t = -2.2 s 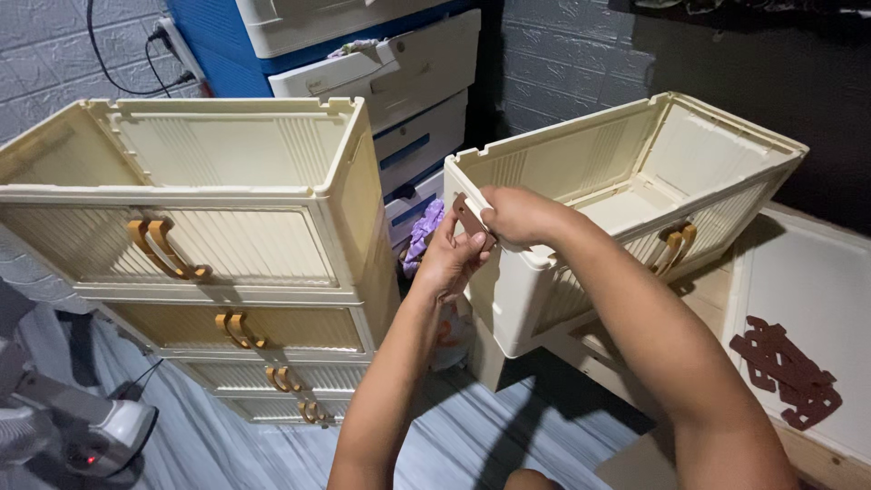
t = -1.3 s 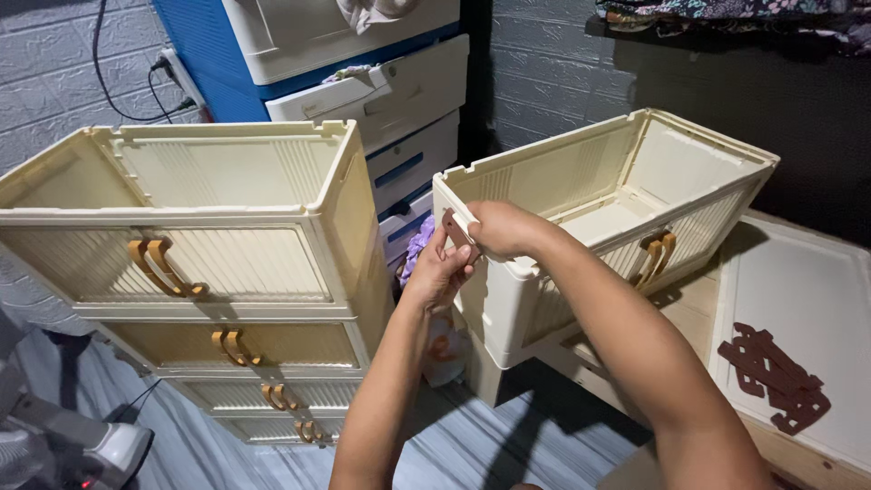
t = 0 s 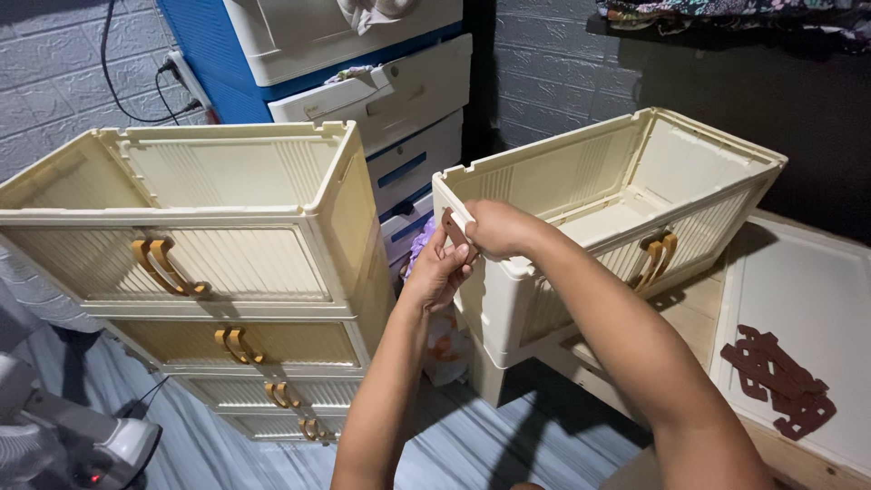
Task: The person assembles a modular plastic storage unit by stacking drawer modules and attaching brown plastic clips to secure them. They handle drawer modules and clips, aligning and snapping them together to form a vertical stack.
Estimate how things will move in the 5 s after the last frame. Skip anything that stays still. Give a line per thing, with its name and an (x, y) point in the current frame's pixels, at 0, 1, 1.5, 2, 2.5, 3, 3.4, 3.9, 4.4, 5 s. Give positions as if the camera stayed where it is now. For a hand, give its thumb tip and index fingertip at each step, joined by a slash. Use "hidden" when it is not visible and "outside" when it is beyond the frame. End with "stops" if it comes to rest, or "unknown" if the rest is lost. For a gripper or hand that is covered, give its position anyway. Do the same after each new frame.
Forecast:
cream drawer module with amber handles: (602, 229) (607, 224) (600, 220) (593, 212) (567, 207) stops
white rectangular plastic lid: (803, 340) (803, 340) (803, 340) (803, 340) (803, 340) (803, 340) (803, 340) (817, 326) (824, 331) (824, 331)
bunch of brown plastic clips: (776, 377) (776, 377) (776, 377) (776, 377) (761, 366) (755, 350) (761, 342) (804, 339) (785, 319) (685, 277)
left hand: (468, 247)/(456, 211) (466, 233)/(452, 203) (509, 269)/(475, 225) (490, 229)/(475, 204) (641, 310)/(647, 283) (699, 359)/(690, 328) (698, 356)/(692, 318) (690, 340)/(691, 321) (738, 335)/(728, 317) (671, 282)/(677, 275)
right hand: (471, 225)/(460, 220) (466, 221)/(462, 214) (648, 219)/(662, 191) (678, 232)/(700, 196) (737, 331)/(746, 310) (726, 361)/(754, 330) (746, 361)/(768, 331) (786, 348)/(809, 318) (775, 326)/(804, 295) (675, 285)/(700, 271)

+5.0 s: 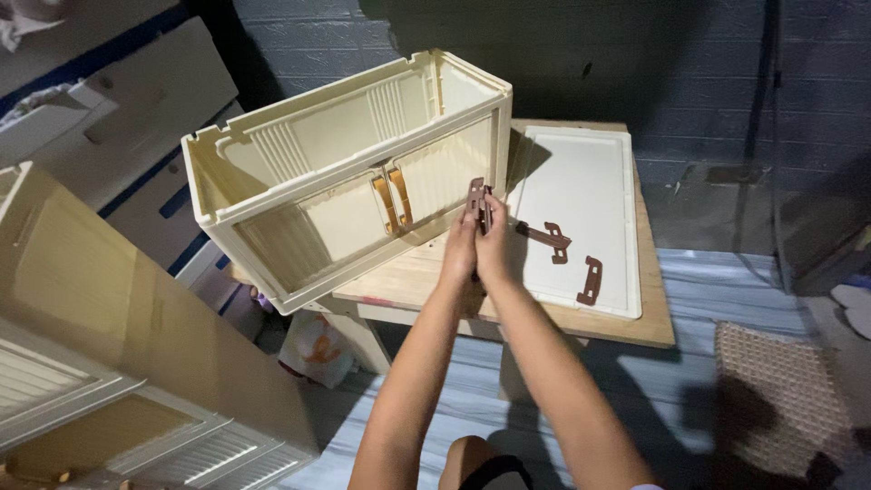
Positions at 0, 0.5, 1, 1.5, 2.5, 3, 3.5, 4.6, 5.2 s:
cream drawer module with amber handles: (359, 180) (359, 180) (359, 180) (359, 180) (359, 180) (359, 180) (361, 168) (354, 146) (354, 146)
white rectangular plastic lid: (574, 215) (574, 215) (567, 213) (565, 225) (577, 227) (569, 219) (557, 240) stops
bunch of brown plastic clips: (479, 207) (463, 242) (448, 256) stops
brown plastic clip: (540, 235) (540, 235) (530, 233) (561, 261) (554, 236) (532, 219) (527, 206) (309, 129) outside
left hand: (469, 215)/(475, 207) (451, 222)/(450, 217) (492, 251)/(483, 247) (502, 247)/(494, 237) (493, 268)/(498, 249) (493, 263)/(479, 241) (350, 191)/(339, 159) (210, 236)/(202, 203) outside
right hand: (469, 218)/(484, 199) (476, 221)/(485, 196) (549, 234)/(547, 231) (586, 260)/(583, 255) (571, 238)/(570, 226) (541, 238)/(538, 230) (528, 222)/(538, 215) (304, 171)/(322, 175) outside/(54, 243)

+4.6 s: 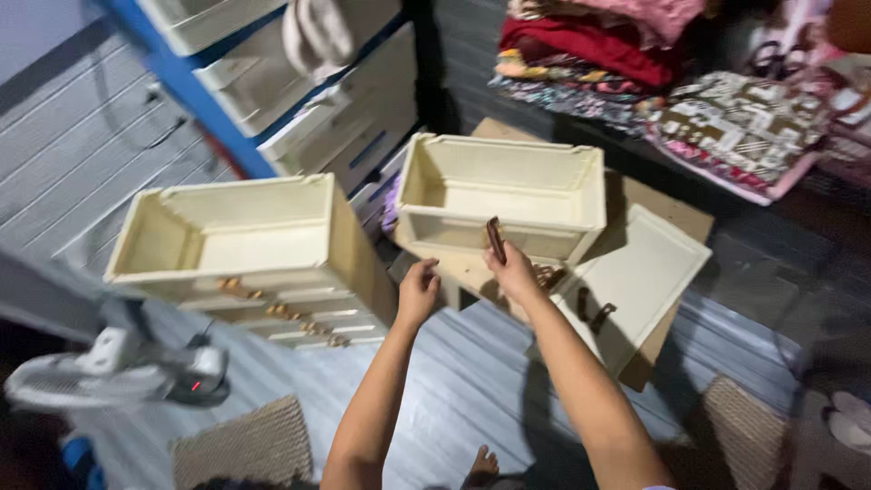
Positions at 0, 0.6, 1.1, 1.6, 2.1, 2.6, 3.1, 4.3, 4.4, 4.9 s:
cream drawer module with amber handles: (234, 242) (234, 242) (261, 256) (239, 258) (234, 259) stops
brown plastic clip: (497, 241) (371, 243) (341, 214) (326, 206) (291, 217) (270, 213) (263, 211) (265, 213) (266, 212) (280, 206)
left hand: (436, 277)/(436, 260) (343, 270)/(341, 256) (331, 236)/(316, 212) (295, 232)/(290, 212) (263, 235)/(265, 210) (248, 235)/(252, 210) (243, 229)/(250, 206) (241, 231)/(251, 203) (244, 231)/(255, 205) (247, 234)/(257, 204)
right hand: (486, 256)/(492, 256) (365, 259)/(377, 267) (333, 221)/(344, 238) (333, 208)/(329, 217) (292, 215)/(289, 213) (269, 206)/(267, 210) (258, 207)/(256, 208) (265, 205)/(262, 209) (266, 207)/(262, 209) (278, 204)/(277, 201)

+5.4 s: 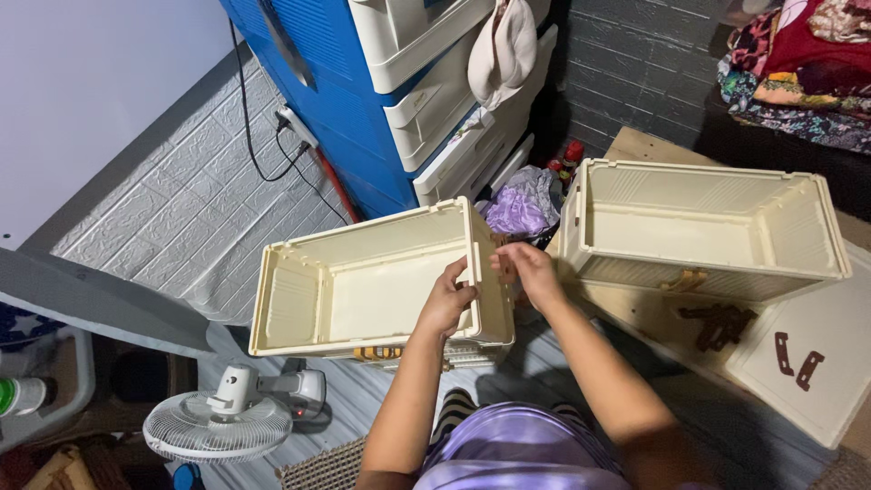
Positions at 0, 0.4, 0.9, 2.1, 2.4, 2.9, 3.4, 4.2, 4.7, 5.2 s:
brown plastic clip: (505, 267) (498, 257) (485, 261) (475, 260) stops
left hand: (477, 292)/(479, 257) (476, 293)/(475, 259) (474, 294)/(473, 259) (472, 293)/(473, 258) (471, 292)/(471, 257) (469, 292)/(469, 259) (469, 292)/(469, 259) (466, 276)/(470, 254) stops
right hand: (513, 251)/(501, 251) (492, 259)/(498, 239) (481, 263)/(485, 244) (471, 266)/(476, 237) (469, 267)/(478, 237) (479, 258)/(481, 237) (477, 259)/(477, 233) (473, 266)/(483, 227) stops

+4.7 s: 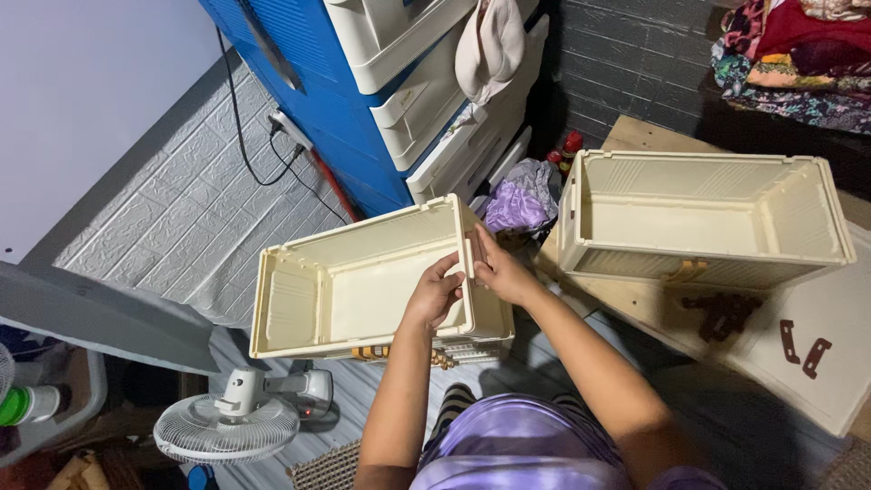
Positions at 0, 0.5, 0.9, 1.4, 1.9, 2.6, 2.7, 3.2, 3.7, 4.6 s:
cream drawer module with amber handles: (374, 279) (372, 279) (379, 283) (384, 282) (386, 279) (383, 281) (382, 276) (359, 269) stops
brown plastic clip: (476, 253) (474, 252) (488, 263) (497, 259) (498, 259) (502, 259) (497, 254) (446, 235) (430, 234) (430, 237)
left hand: (463, 274)/(467, 253) (464, 273)/(469, 251) (479, 292)/(477, 257) (494, 288)/(495, 255) (496, 285)/(499, 255) (494, 283)/(494, 255) (483, 279)/(486, 252) (431, 264)/(440, 233) (416, 262)/(427, 232) (417, 261)/(429, 233)
right hand: (474, 265)/(479, 223) (473, 265)/(480, 224) (487, 246)/(481, 236) (493, 274)/(492, 252) (496, 270)/(496, 251) (501, 270)/(501, 257) (493, 267)/(493, 252) (440, 272)/(442, 234) (429, 270)/(423, 232) (433, 265)/(433, 236)

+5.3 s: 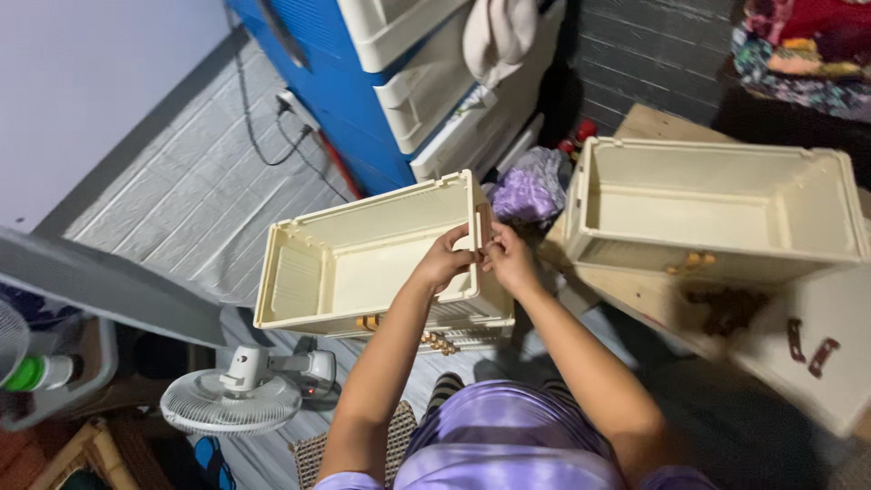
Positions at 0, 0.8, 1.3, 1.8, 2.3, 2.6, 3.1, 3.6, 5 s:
cream drawer module with amber handles: (377, 259) (404, 270) (404, 267) (415, 257) stops
brown plastic clip: (482, 231) (526, 247) (540, 235) (540, 235) (540, 235) (540, 235) (540, 235) (540, 235) hidden
brown plastic clip: (796, 339) (796, 339) (796, 339) (796, 339) (796, 339) (797, 312) (784, 320) (765, 315) (492, 252)
left hand: (476, 258)/(479, 226) (518, 275)/(517, 245) (514, 265)/(504, 237) (664, 301)/(673, 285) (751, 341)/(754, 325) (774, 340)/(775, 326) (773, 330)/(771, 314) (709, 297)/(706, 282) (481, 266)/(475, 249)
right hand: (489, 244)/(486, 224) (522, 262)/(521, 252) (553, 263)/(551, 250) (693, 301)/(692, 288) (793, 334)/(789, 324) (786, 314)/(786, 307) (795, 314)/(789, 302) (767, 319)/(774, 308) (500, 252)/(498, 241)

